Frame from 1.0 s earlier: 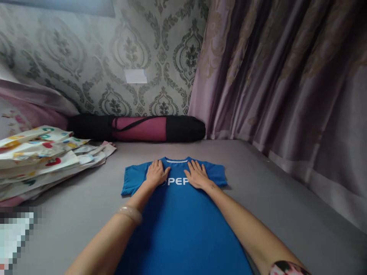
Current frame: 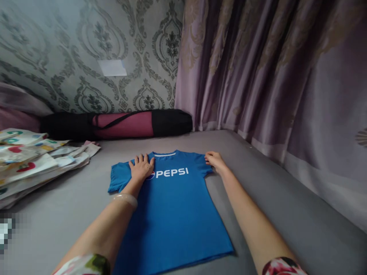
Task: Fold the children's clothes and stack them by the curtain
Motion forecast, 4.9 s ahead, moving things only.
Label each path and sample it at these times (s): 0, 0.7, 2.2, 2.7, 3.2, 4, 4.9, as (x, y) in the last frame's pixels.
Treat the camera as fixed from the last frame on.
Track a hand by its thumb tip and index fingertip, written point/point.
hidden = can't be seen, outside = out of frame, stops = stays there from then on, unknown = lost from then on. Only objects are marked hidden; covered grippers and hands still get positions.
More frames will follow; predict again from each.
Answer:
blue Pepsi T-shirt: (171, 197) (171, 202) (167, 203) (168, 204) (164, 204) (165, 206) (158, 203)
left hand: (153, 158)/(146, 154) (157, 158)/(152, 155) (207, 156)/(205, 155) (187, 149)/(185, 148) (180, 157)/(176, 153) unknown
right hand: (206, 155)/(203, 154) (210, 198)/(215, 208) (211, 233)/(216, 234) (210, 232)/(212, 231) (215, 252)/(200, 244) (206, 248)/(200, 252) (189, 168)/(183, 163)

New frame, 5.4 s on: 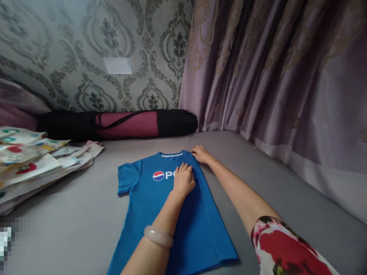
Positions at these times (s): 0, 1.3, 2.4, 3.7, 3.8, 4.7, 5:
left hand: (191, 175)/(193, 168) (191, 174)/(188, 171) (188, 175)/(185, 165) (192, 174)/(187, 167) (189, 167)/(187, 164) unknown
right hand: (193, 153)/(190, 153) (181, 156)/(178, 156) (186, 152)/(187, 149) (209, 260)/(204, 221) outside/(207, 234) outside outside

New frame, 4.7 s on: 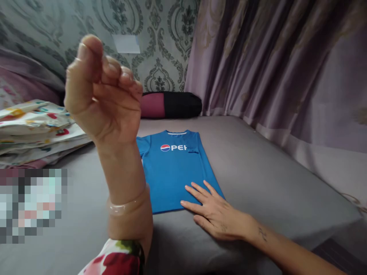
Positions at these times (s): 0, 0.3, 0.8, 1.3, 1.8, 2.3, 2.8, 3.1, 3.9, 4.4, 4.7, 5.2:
left hand: (78, 52)/(98, 41) (66, 47)/(81, 44) (139, 134)/(137, 137) (169, 135)/(168, 138) (184, 137)/(183, 135) (185, 136)/(184, 136) (187, 135)/(184, 138) (187, 133)/(185, 133) (191, 143)/(194, 140) (189, 143)/(194, 142) (190, 145)/(193, 140) (192, 148)/(187, 140)
right hand: (196, 218)/(180, 204) (186, 233)/(167, 231) (186, 144)/(191, 138) (196, 138)/(197, 134) (203, 134)/(201, 131) (198, 137)/(196, 133) (197, 138)/(197, 133) (196, 138)/(196, 134) (199, 140)/(194, 136) (198, 137)/(196, 137) (197, 136)/(194, 131) (192, 139)/(192, 134)

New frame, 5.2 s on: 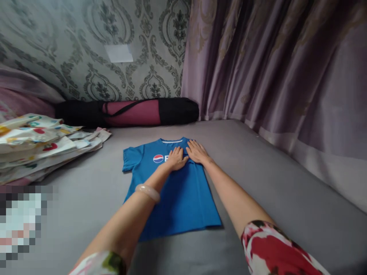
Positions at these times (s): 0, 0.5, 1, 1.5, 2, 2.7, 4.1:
left hand: (187, 158)/(182, 149) (143, 183)/(142, 168) (139, 187)/(139, 176) (131, 184)/(129, 185) (134, 190)/(123, 204) (133, 190)/(118, 206) (153, 207)/(149, 211)
right hand: (187, 148)/(188, 142) (186, 174)/(190, 161) (206, 218)/(201, 213) (192, 212)/(191, 184) (148, 163)/(146, 167) (112, 161)/(115, 153) unknown

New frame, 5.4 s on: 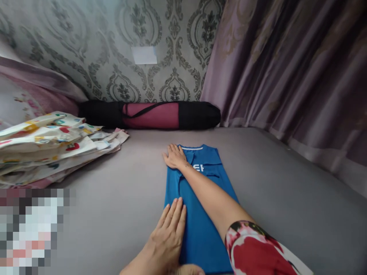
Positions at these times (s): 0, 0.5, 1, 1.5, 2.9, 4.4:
left hand: (197, 273)/(189, 206) (168, 195)/(170, 194) (191, 237)/(175, 226) (174, 187)/(172, 192) (172, 150)/(175, 146) (155, 193)/(161, 184)
right hand: (164, 153)/(168, 146) (184, 175)/(178, 172) (186, 171)/(183, 174) (191, 155)/(193, 154) (182, 164)/(176, 166) (168, 186)/(166, 175)

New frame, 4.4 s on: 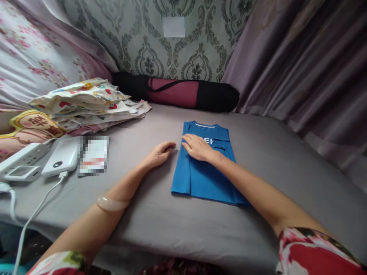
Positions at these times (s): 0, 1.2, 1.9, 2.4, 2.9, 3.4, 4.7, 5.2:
left hand: (173, 150)/(178, 146) (190, 176)/(195, 165) (194, 163)/(190, 167) (191, 152)/(187, 151) (193, 147)/(189, 152) (202, 160)/(192, 146) (201, 204)/(207, 183) (195, 199)/(202, 183)
right hand: (183, 146)/(182, 140) (213, 173)/(205, 172) (228, 162)/(230, 157) (229, 161)/(227, 159) (231, 158)/(226, 155) (219, 165)/(224, 154) (218, 200)/(209, 180) (223, 211)/(209, 194)

